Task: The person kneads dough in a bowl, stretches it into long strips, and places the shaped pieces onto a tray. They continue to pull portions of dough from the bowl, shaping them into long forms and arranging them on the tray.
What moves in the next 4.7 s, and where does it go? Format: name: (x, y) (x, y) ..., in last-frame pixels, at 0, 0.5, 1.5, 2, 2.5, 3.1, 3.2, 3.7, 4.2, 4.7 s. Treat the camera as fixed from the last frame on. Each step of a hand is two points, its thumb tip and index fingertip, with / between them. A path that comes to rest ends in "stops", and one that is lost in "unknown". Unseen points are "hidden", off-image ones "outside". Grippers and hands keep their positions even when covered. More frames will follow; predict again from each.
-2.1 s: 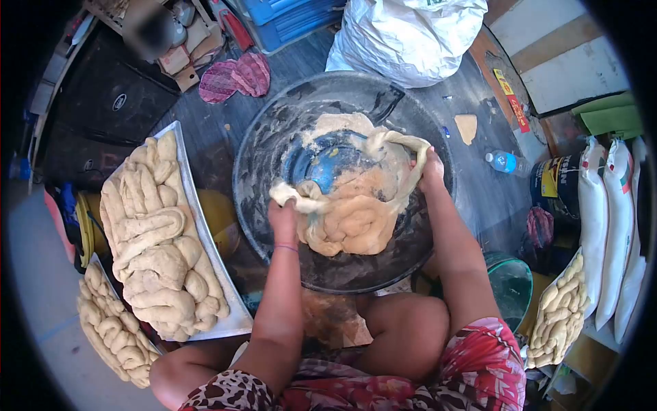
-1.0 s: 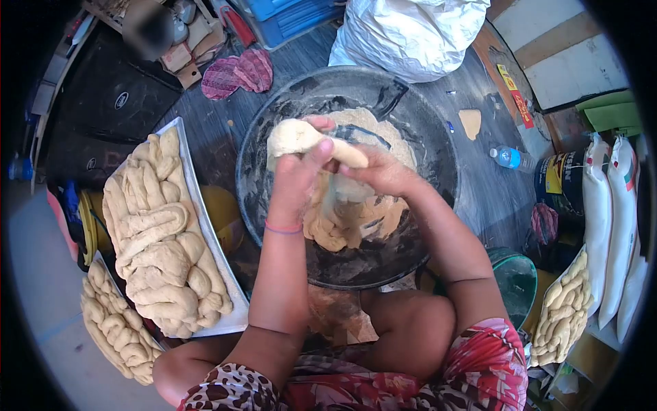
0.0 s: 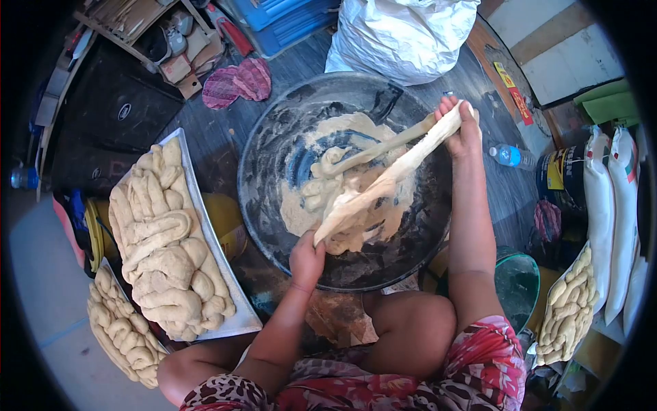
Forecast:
pale dough strip: (390, 177) (360, 178) (368, 171) (364, 187) (369, 185) (361, 203) (361, 203) (365, 214) (356, 213) (343, 303)
left hand: (326, 238)/(318, 230) (330, 245)/(320, 226) (318, 258)/(308, 241) (320, 261)/(315, 254) (318, 261)/(315, 256) (320, 260)/(316, 258) (319, 260)/(316, 258) (320, 260)/(315, 259) (320, 262)/(316, 261) (322, 221)/(349, 208)
right hand: (463, 100)/(448, 97) (360, 180)/(363, 182) (409, 128)/(416, 126) (378, 211)/(373, 203) (378, 216)/(384, 208) (382, 159)/(383, 144) (379, 147)/(376, 133) (388, 235)/(385, 229) (377, 215)/(387, 206) (347, 228)/(346, 209)

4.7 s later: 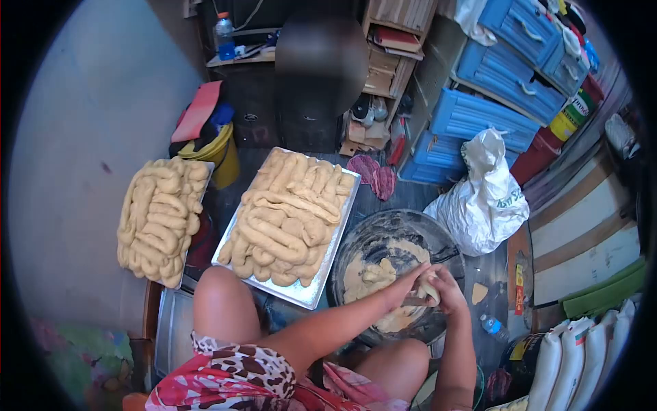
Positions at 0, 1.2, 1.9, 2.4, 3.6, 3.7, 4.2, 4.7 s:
pale dough strip: (427, 290) (307, 245) (221, 148) (270, 160) (303, 157) (296, 162) (300, 162) (305, 161)
left hand: (425, 264)/(431, 270) (307, 202)/(337, 217) (214, 133)/(213, 136) (274, 164)/(270, 159) (264, 134)/(275, 135) (258, 141)/(263, 138) (283, 167)/(289, 159) (284, 156)/(284, 149)
right hand: (430, 273)/(430, 269) (326, 254)/(338, 223) (275, 180)/(278, 163) (273, 141)/(278, 133) (356, 173)/(360, 164) (340, 180)/(343, 170) (313, 151)/(321, 146) (323, 159)/(329, 155)

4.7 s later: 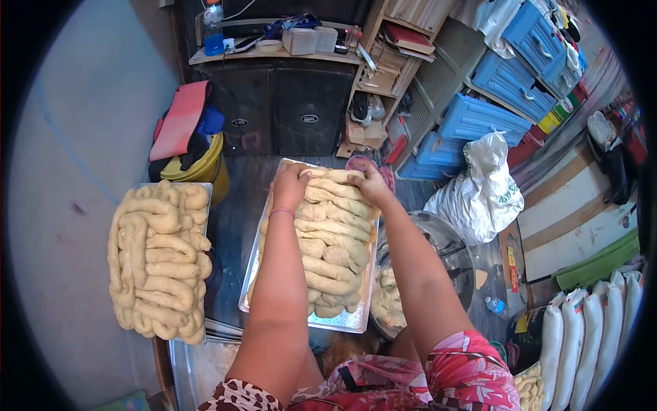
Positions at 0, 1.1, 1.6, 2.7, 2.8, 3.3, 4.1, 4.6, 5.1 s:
pale dough strip: hidden (382, 289) (400, 292) (434, 253) (428, 260) (426, 270) (456, 277) (455, 277) (469, 271)
left hand: (309, 173)/(305, 164) (436, 245)/(433, 235) (414, 287)/(413, 277) (447, 247)/(445, 230) (431, 258)/(426, 243) (420, 266)/(421, 266) (433, 259)/(426, 260) (413, 288)/(413, 270) (415, 293)/(414, 282)
right hand: (349, 173)/(352, 167) (392, 303)/(391, 305) (404, 294)/(400, 293) (426, 262)/(423, 267) (431, 259)/(428, 267) (439, 254)/(435, 261) (513, 275)/(506, 273) (496, 251)/(490, 252) (515, 240)/(509, 243)

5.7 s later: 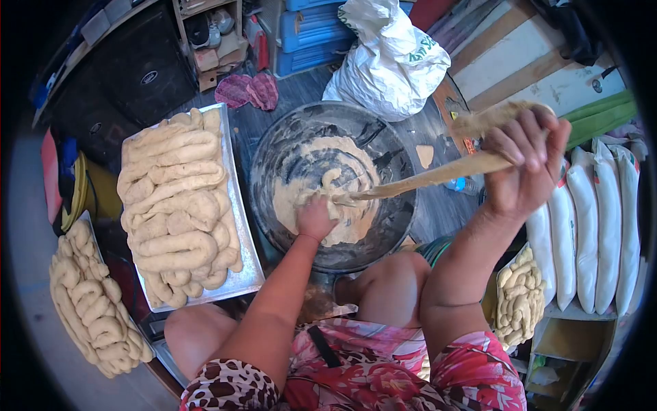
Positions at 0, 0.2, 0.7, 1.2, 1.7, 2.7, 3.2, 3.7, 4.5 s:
pale dough strip: (452, 167) (476, 181) (444, 194) (378, 162) (354, 161) (321, 203) (311, 219) (324, 222) (342, 220)
left hand: (334, 220)/(322, 201) (358, 222)/(351, 200) (317, 240)/(316, 233) (356, 186)/(366, 172) (341, 167)/(348, 143) (319, 209)/(310, 199) (305, 231)/(306, 229) (336, 234)/(331, 226) (331, 207)/(338, 215)
right hand: (562, 122)/(555, 122) (598, 156)/(594, 154) (597, 180)/(595, 163) (380, 164)/(370, 134) (368, 155)/(363, 139) (366, 210)/(374, 201) (331, 231)/(324, 227) (325, 213)/(322, 215) (348, 212)/(340, 208)

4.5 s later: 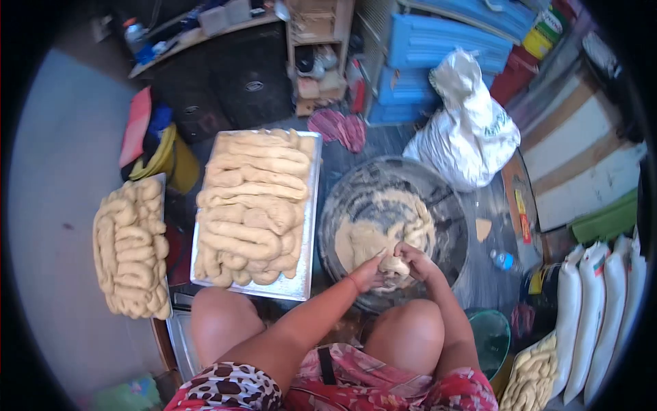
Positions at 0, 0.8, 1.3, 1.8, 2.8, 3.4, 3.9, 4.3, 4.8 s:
pale dough strip: (393, 265) (263, 237) (270, 208) (275, 196) (273, 188) stops
pale dough strip: (419, 224) (419, 224) (419, 224) (419, 224) (419, 224) (419, 224) (425, 222) (436, 223) (444, 219)
left hand: (387, 252)/(391, 261) (199, 236)/(200, 233) (240, 246)/(233, 232) (257, 252)/(252, 231) (286, 235)/(285, 209) (341, 256)/(343, 234) (342, 258)/(342, 238) (347, 258)/(346, 238) (355, 268)/(357, 250)
right hand: (401, 260)/(395, 254) (320, 205)/(315, 188) (269, 157)/(284, 132) (276, 159)/(297, 136) (398, 187)/(409, 187) (371, 242)/(380, 246) (406, 233)/(418, 234) (346, 273)/(354, 266) (413, 231)/(420, 233)

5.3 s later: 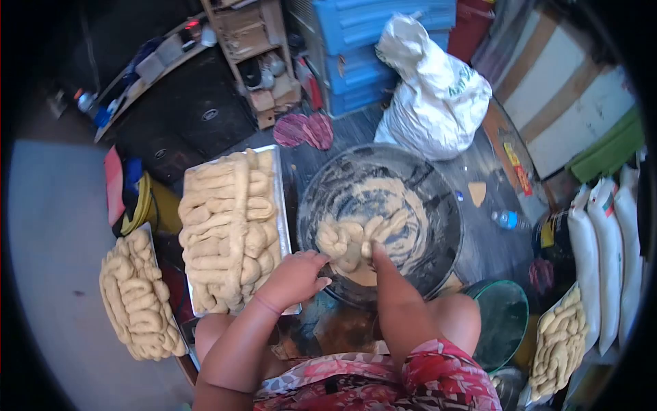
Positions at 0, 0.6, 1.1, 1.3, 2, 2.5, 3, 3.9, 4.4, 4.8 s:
pale dough strip: (375, 231) hidden outside outside (106, 393) (108, 362) (97, 380) (80, 361) (73, 364) (119, 321)
left hand: (327, 277)/(326, 256) (393, 273)/(369, 224) (371, 286)/(372, 268) (332, 296)/(337, 280) (124, 393)/(124, 370) (127, 380)/(138, 360) (120, 374)/(129, 355) (149, 294)/(166, 273) (221, 290)/(217, 262) (212, 275)/(213, 264)
right hand: (373, 233)/(371, 237) (369, 256)/(375, 218) (428, 186)/(440, 160) (424, 179)/(435, 155) (369, 154)/(367, 152) (225, 193)/(229, 168) (222, 219)/(218, 207) (175, 301)/(179, 246) (149, 277)/(131, 246) (221, 180)/(210, 169)

